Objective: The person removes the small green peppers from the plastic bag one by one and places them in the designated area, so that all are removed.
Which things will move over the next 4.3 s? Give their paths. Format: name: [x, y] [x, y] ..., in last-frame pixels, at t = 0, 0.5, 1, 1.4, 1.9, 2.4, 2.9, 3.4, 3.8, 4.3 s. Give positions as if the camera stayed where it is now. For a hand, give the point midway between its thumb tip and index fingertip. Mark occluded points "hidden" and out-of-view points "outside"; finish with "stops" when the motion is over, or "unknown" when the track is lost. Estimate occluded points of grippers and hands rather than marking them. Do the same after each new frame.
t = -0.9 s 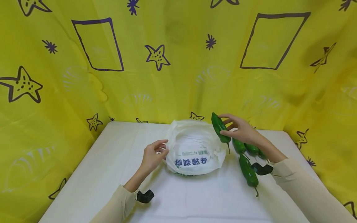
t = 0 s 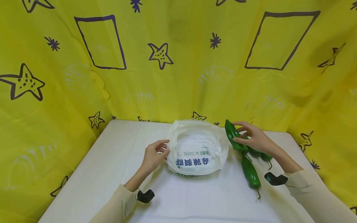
small green pepper: [235, 137] [236, 138] [238, 139] [244, 144] [259, 154] [266, 165] [266, 171] [265, 174] [264, 176] hidden
right hand: [235, 133] [236, 135] [240, 136] [248, 139] [262, 149] [269, 159] [270, 166] [268, 169] [267, 170] unknown

